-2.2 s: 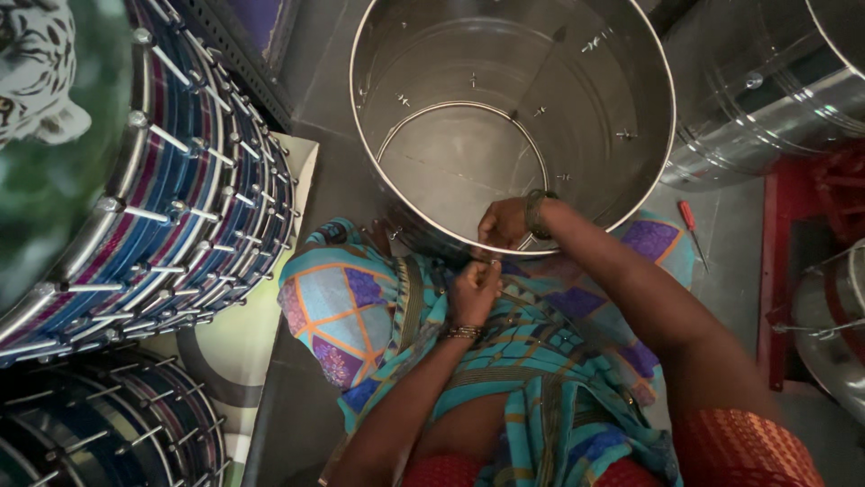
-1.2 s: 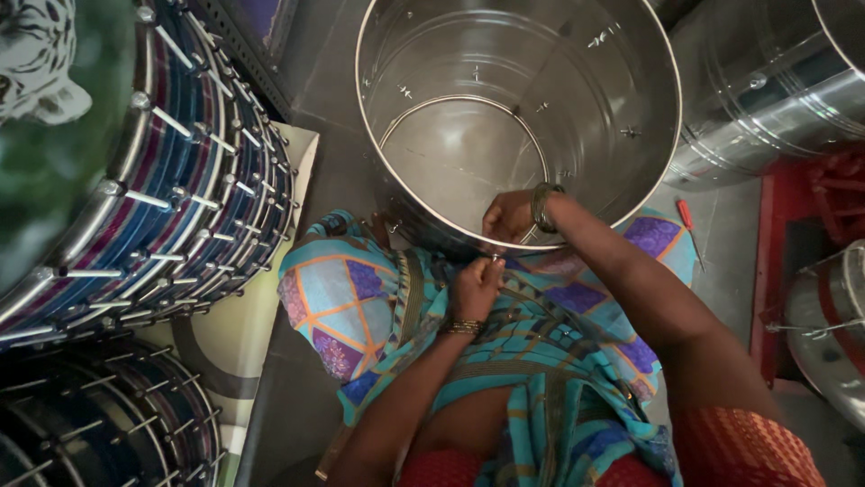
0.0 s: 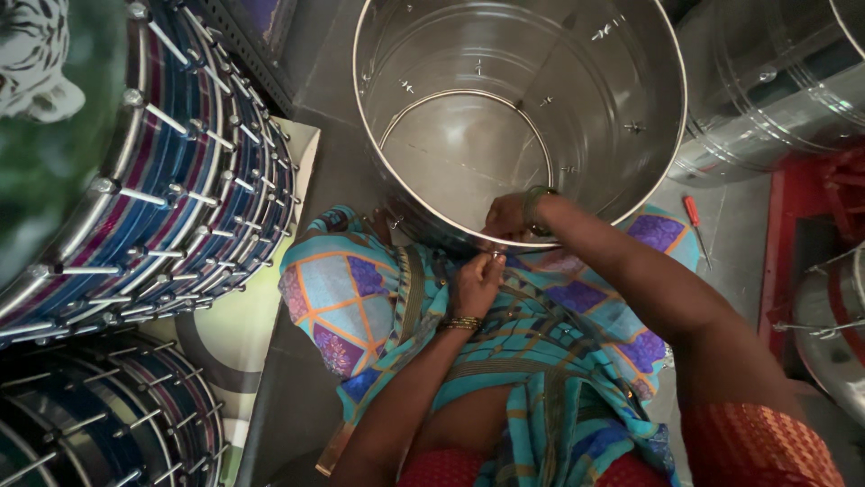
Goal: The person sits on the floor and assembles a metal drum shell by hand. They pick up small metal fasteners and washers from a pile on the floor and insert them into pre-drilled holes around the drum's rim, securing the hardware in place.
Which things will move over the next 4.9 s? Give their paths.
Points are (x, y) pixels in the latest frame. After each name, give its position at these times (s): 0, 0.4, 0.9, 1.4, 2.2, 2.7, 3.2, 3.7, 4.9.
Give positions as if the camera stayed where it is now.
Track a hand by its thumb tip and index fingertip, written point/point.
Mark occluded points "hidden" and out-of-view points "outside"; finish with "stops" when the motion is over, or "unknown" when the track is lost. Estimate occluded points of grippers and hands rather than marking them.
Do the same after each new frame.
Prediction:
right hand: (481, 241)/(498, 247) (501, 248)/(495, 243) (494, 246)/(501, 238) (491, 245)/(483, 244) (483, 244)/(500, 246) (471, 230)/(497, 243) (468, 202)/(493, 212) (466, 200)/(494, 213) (496, 250)/(493, 248)

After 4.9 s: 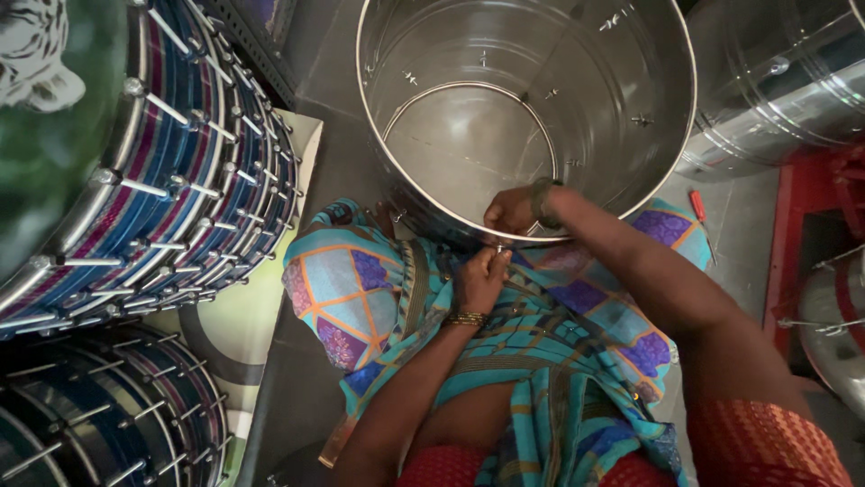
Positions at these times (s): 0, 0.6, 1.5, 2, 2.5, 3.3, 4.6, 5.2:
open steel drum shell: (520, 108) (520, 108) (520, 108) (520, 108) (515, 103) (532, 86) (464, 99) (464, 99)
left hand: (508, 252)/(505, 261) (508, 254)/(502, 262) (506, 252)/(500, 262) (500, 264)/(493, 256) (501, 266)/(489, 258) (500, 266)/(494, 261) (488, 262)/(482, 253) (476, 284)/(471, 283)
right hand: (498, 245)/(494, 244) (493, 250)/(500, 244) (502, 241)/(489, 239) (422, 213)/(443, 197) (462, 218)/(487, 213) (437, 153)/(460, 141) (761, 207)/(741, 218) (602, 330)/(599, 334)

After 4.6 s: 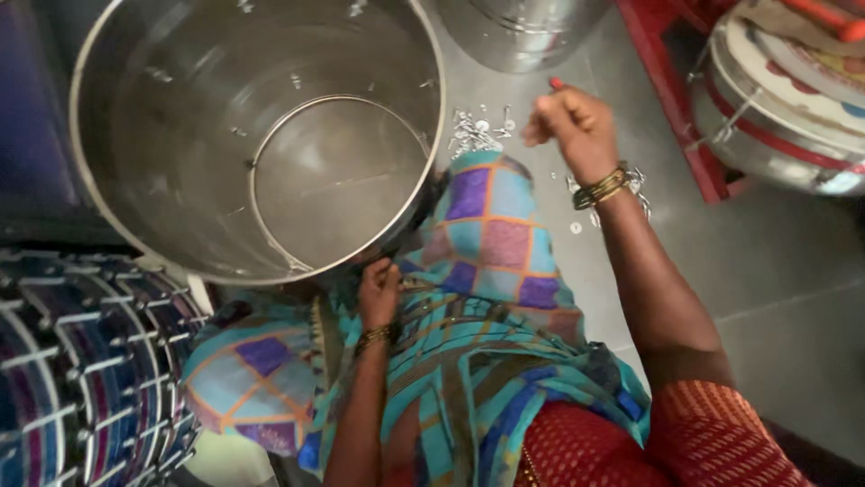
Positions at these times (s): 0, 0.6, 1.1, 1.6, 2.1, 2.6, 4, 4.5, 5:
metal eye bolt: hidden hidden hidden hidden (585, 167) (570, 184) (554, 136) hidden hidden
flat metal washer: hidden (534, 187) (534, 187) (529, 184) hidden hidden hidden hidden (389, 292)
left hand: (394, 269)/(387, 262) (403, 289)/(400, 289) (399, 298)/(397, 305) (405, 311)/(404, 320) (405, 308)/(403, 316) (407, 307)/(405, 314) (410, 279)/(407, 279) (374, 282)/(408, 271) (369, 298)/(375, 296)
right hand: (543, 104)/(539, 120) (543, 245)/(542, 250) (542, 190)/(546, 195) (528, 187)/(540, 180) (587, 168)/(587, 165) (570, 178)/(569, 182) (547, 133)/(547, 138) (411, 310)/(400, 302) (390, 276)/(382, 274)

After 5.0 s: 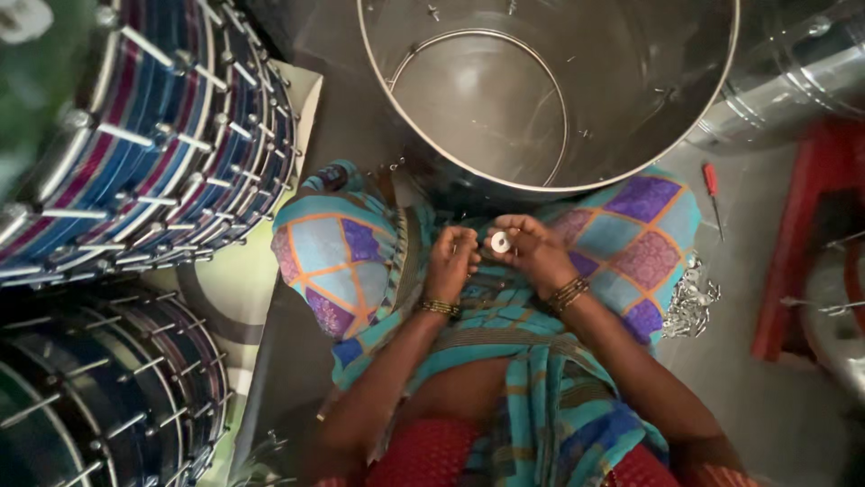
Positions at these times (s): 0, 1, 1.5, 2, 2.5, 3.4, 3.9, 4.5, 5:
metal eye bolt: hidden (512, 237) (503, 235) (503, 243) (528, 243) (493, 247) (475, 205) stops
flat metal washer: (500, 242) (484, 254) (483, 242) (492, 245) (515, 247) hidden hidden hidden hidden
left hand: (471, 235)/(474, 237) (483, 251)/(475, 244) (476, 243)/(476, 236) (487, 248)/(489, 243) (504, 247)/(507, 240) (488, 234)/(487, 235) (446, 217)/(458, 221) (472, 210)/(477, 209) (467, 215)/(471, 214)
right hand: (509, 229)/(500, 223) (512, 238)/(511, 224) (509, 236)/(507, 228) (502, 250)/(509, 237) (530, 251)/(533, 240) (500, 256)/(492, 257) (481, 211)/(475, 215) (494, 209)/(486, 215) (476, 243)/(478, 228)

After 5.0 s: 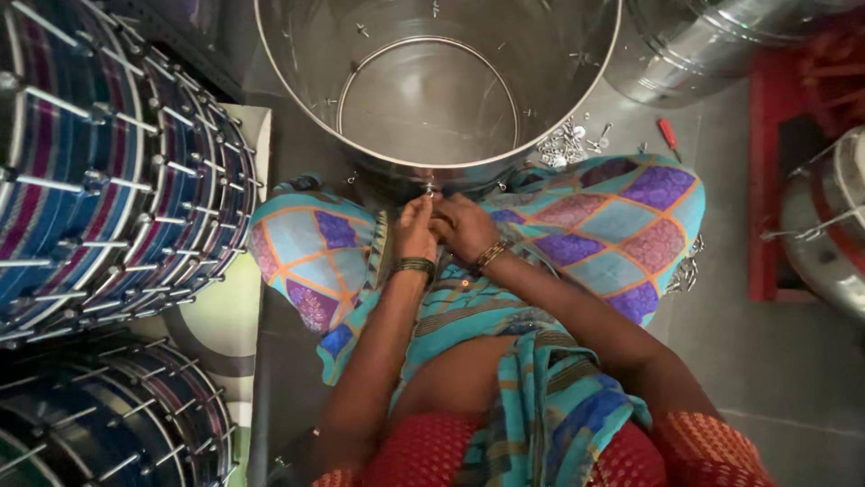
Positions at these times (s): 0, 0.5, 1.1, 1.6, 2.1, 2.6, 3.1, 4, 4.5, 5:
right hand: (433, 224)/(433, 209) (451, 222)/(443, 219) (422, 148)/(408, 149) (430, 174)/(416, 179) (431, 176)/(427, 175) (430, 184)/(426, 179) (434, 186)/(426, 178) (432, 175)/(435, 176) (403, 145)/(419, 161) (398, 146)/(416, 145)

